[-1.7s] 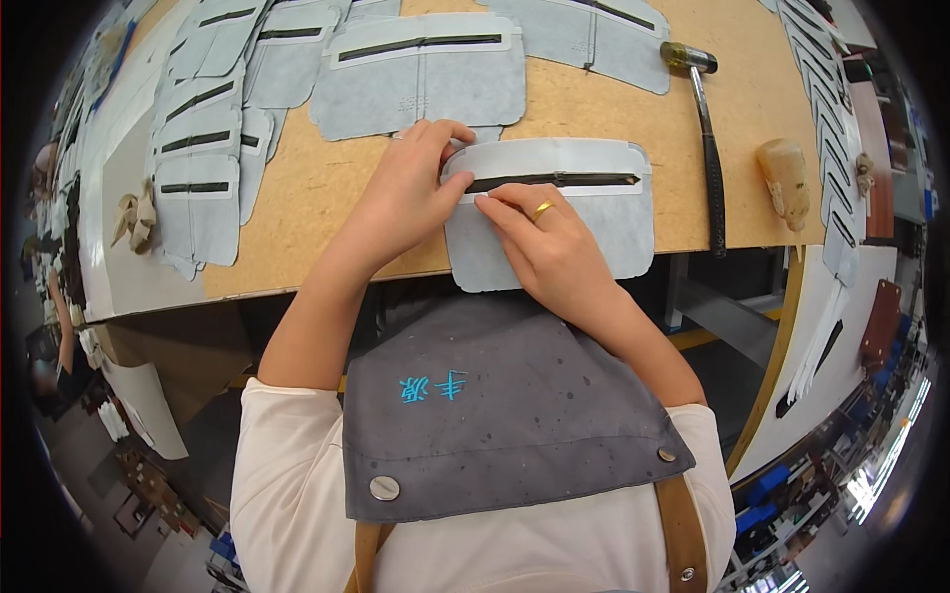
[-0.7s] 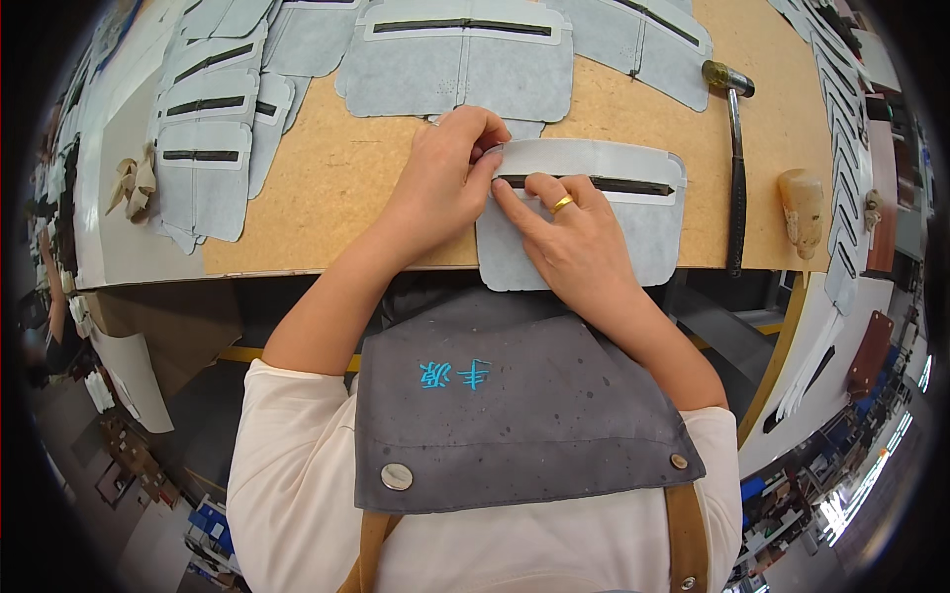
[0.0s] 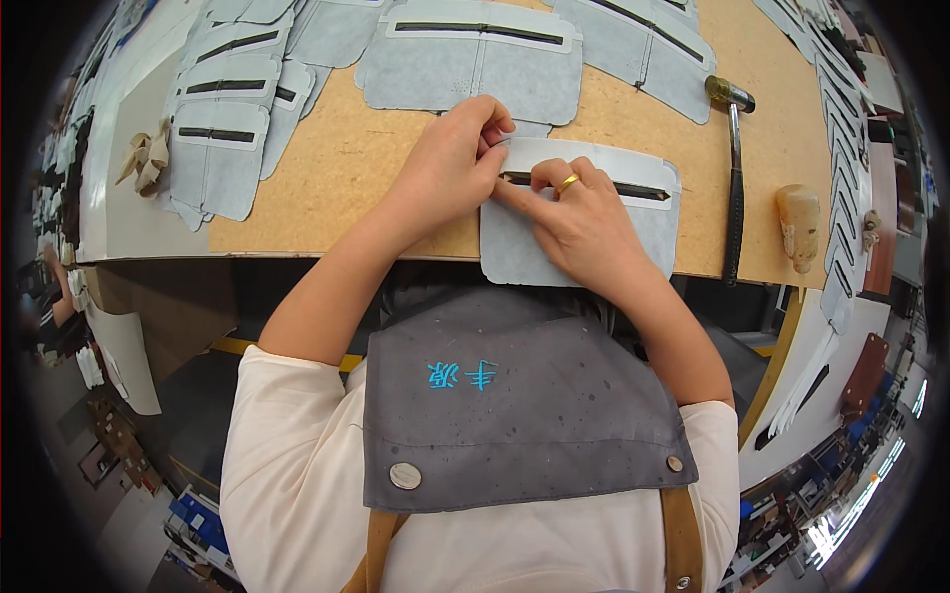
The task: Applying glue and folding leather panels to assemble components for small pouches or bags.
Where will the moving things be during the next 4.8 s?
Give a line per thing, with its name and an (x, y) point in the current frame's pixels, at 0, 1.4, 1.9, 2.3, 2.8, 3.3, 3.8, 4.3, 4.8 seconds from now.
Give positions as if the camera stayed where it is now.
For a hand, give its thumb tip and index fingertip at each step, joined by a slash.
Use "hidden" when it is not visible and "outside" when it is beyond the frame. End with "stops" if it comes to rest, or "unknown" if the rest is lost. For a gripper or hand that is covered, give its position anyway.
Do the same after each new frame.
left hand: (497, 151)/(502, 131) (588, 190)/(624, 176) (561, 196)/(587, 180) (547, 192)/(570, 172) (531, 204)/(559, 189) (534, 202)/(567, 187) (528, 203)/(551, 183) (471, 220)/(490, 195) (476, 219)/(488, 200)
right hand: (543, 217)/(509, 185) (656, 200)/(649, 182) (633, 205)/(620, 177) (596, 199)/(589, 179) (594, 208)/(581, 193) (605, 213)/(595, 185) (577, 207)/(573, 190) (564, 220)/(549, 189) (659, 197)/(652, 159)

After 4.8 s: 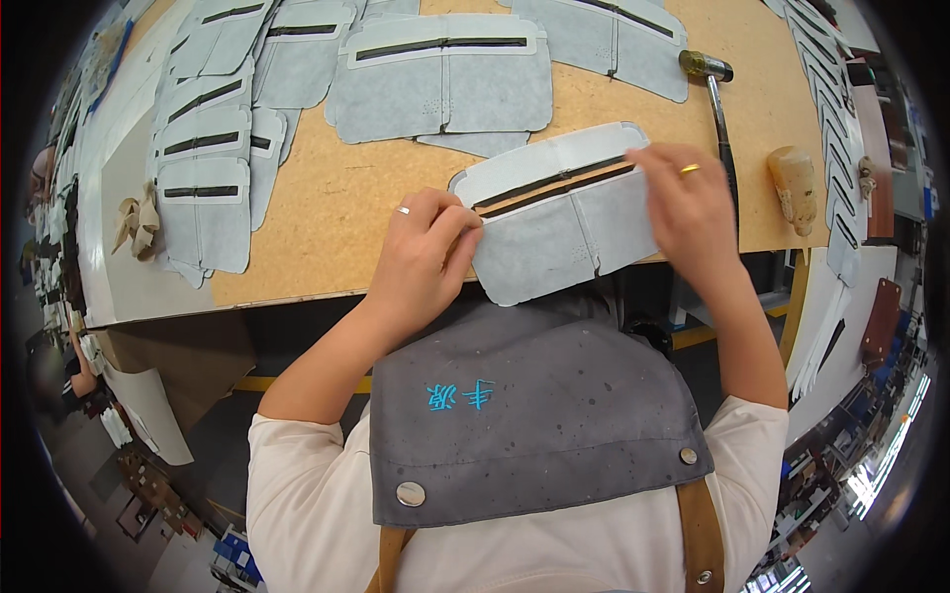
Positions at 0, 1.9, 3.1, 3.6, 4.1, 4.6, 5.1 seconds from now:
grey leather panel with slot: (561, 213) (597, 135) (578, 132) (582, 135) (579, 135) (579, 143) (580, 146)
left hand: (471, 236)/(480, 215) (596, 261)/(586, 243) (625, 169)/(639, 162) (593, 171)/(608, 158) (589, 182)/(608, 169) (562, 186)/(579, 172) (554, 196)/(582, 182)
right hand: (651, 186)/(639, 149) (646, 238)/(642, 203) (665, 175)/(661, 161) (649, 186)/(649, 155) (647, 187)/(645, 167) (608, 193)/(599, 174) (609, 202)/(598, 189)

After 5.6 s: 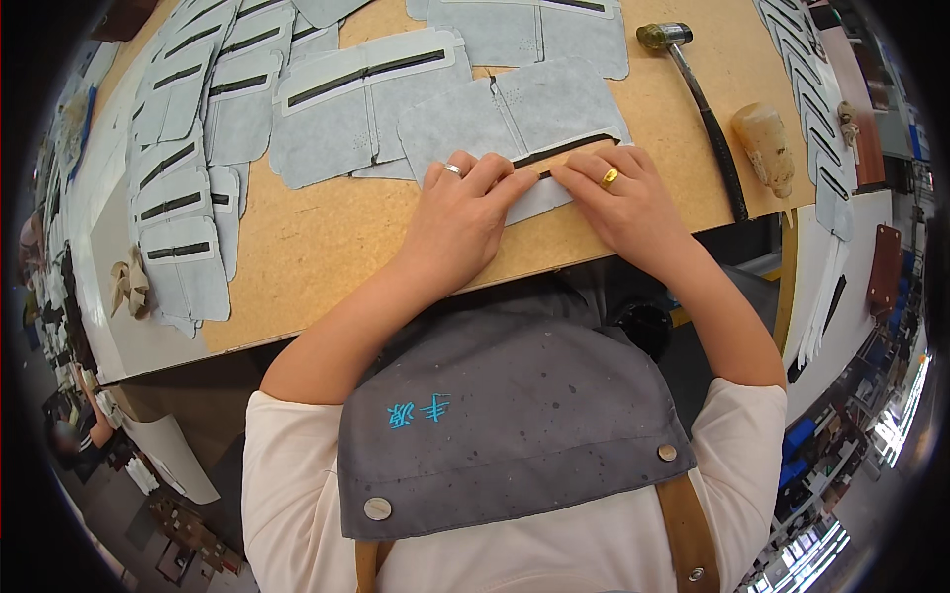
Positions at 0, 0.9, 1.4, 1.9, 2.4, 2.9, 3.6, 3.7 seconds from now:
grey leather panel with slot: (517, 145) (512, 149) (509, 147) (512, 149) (510, 145) (489, 174) stops
mallet with black handle: (705, 110) (705, 110) (705, 110) (712, 108) (692, 217) (683, 131) stops
translucent glue squeeze bottle: (763, 145) (763, 145) (763, 145) (763, 145) (763, 145) (763, 145) (741, 221) (730, 230)
left hand: (496, 201)/(532, 177) (448, 230)/(461, 205) (448, 233)/(454, 214) (483, 254)/(500, 227) (479, 252)/(495, 228) (424, 232)/(431, 212) (538, 224)/(532, 212) (539, 222)/(530, 215)
right hand: (582, 195)/(565, 174) (543, 206)/(522, 188) (568, 193)/(541, 175) (707, 119)/(701, 78) (664, 226)/(687, 160) (788, 138)/(814, 129) (763, 273)/(743, 174) (748, 278)/(736, 179)

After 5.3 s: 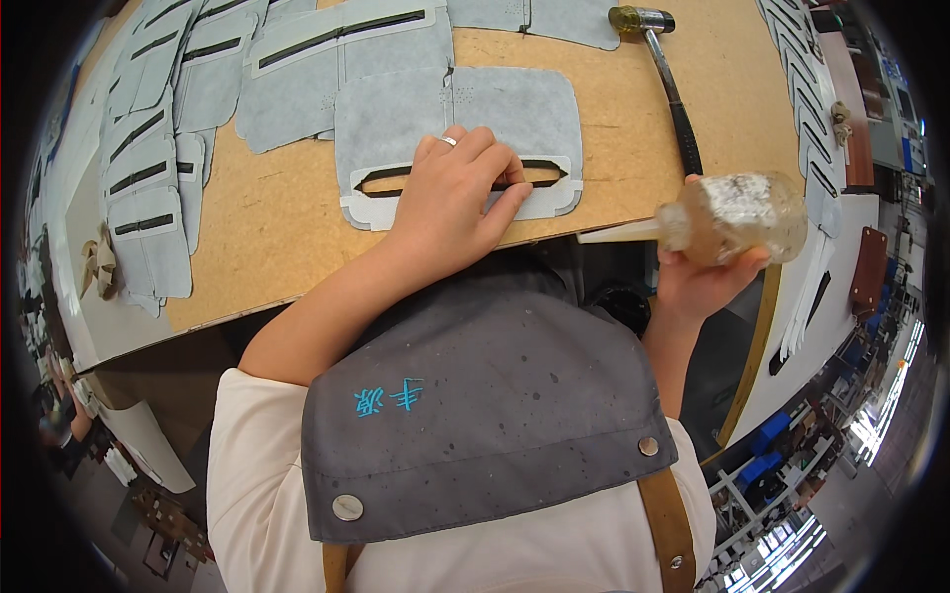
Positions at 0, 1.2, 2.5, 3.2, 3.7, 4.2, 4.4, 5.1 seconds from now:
grey leather panel with slot: hidden (458, 146) (394, 134) (386, 137) (384, 135) (383, 141) (383, 141) (496, 78)
translucent glue squeeze bottle: (733, 219) (817, 228) (646, 103) (658, 114) (647, 87) (630, 83) (665, 95) (782, 149)
right hand: (760, 274)/(724, 188) (836, 257)/(809, 184) (636, 115)/(647, 77) (662, 150)/(673, 91) (629, 100)/(661, 67) (587, 118)/(650, 60) (638, 122)/(696, 71) (703, 128)/(732, 78)

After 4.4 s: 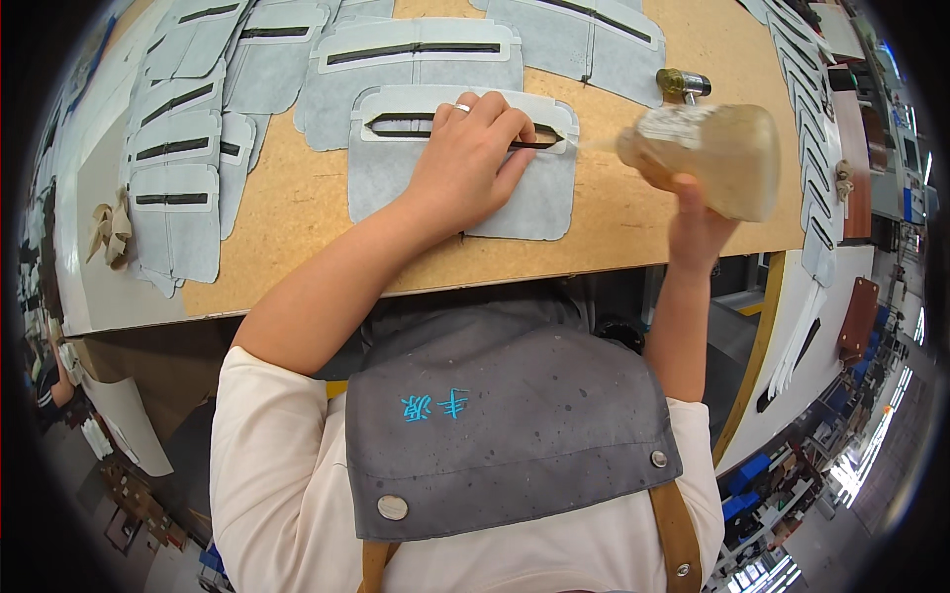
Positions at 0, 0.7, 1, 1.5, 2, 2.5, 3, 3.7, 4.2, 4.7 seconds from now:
grey leather panel with slot: (463, 162) (598, 135) (727, 56) (735, 7) outside outside outside hidden hidden hidden
grey leather panel with slot: (589, 42) (589, 42) (589, 42) (589, 42) (589, 42) (601, 24) (762, 112) (568, 192) (567, 185) (571, 181)
translucent glue squeeze bottle: (704, 157) (786, 206) stops
left hand: (520, 155)/(522, 141) (565, 139)/(570, 131) (630, 137)/(654, 102) (610, 167)/(626, 151) (618, 166)/(629, 154) (647, 199)/(668, 195) (625, 343)/(671, 346) (580, 194)/(601, 170) (578, 188)/(601, 166) (575, 188)/(609, 165)
right hand: (675, 176)/(727, 135) (724, 184)/(755, 141) (733, 75)/(735, 52) (760, 28)/(765, 25) (768, 35)/(781, 37) (638, 40)/(645, 35) (749, 108)/(744, 95) (618, 162)/(613, 137) (632, 185)/(636, 164) (622, 197)/(626, 182)

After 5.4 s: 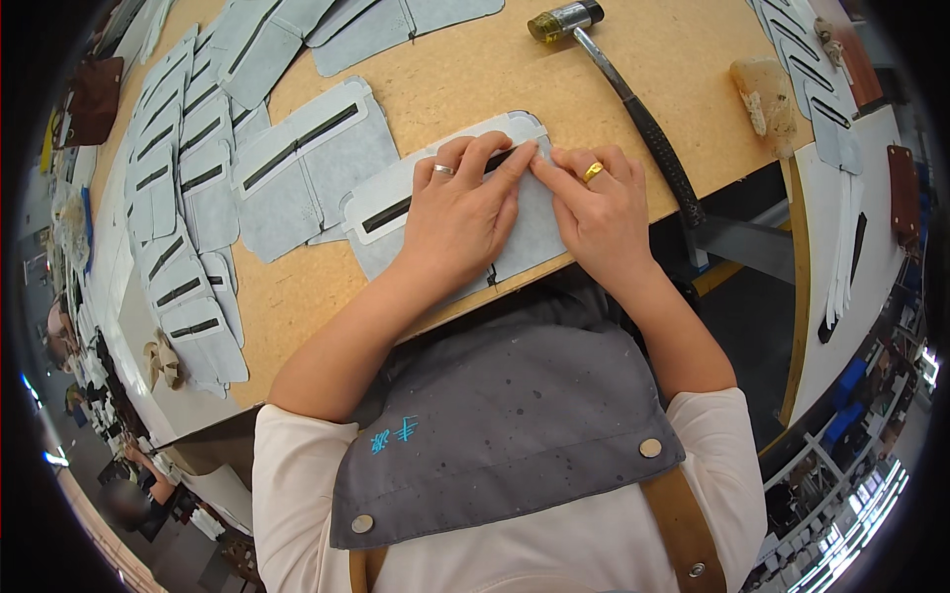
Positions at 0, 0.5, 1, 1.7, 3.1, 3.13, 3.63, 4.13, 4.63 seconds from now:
left hand: (506, 191)/(527, 149) (376, 191)/(370, 157) (375, 197)/(372, 169) (373, 194)/(368, 177) (372, 193)/(367, 179) (371, 193)/(366, 179) (356, 192)/(351, 173) (503, 222)/(505, 191) (473, 183)/(468, 150)
right hand: (554, 186)/(540, 164) (567, 176)/(544, 142) (422, 238)/(392, 223) (430, 236)/(396, 217) (438, 235)/(387, 219) (439, 236)/(387, 220) (458, 197)/(428, 176) (477, 115)/(483, 101) (519, 151)/(503, 129)

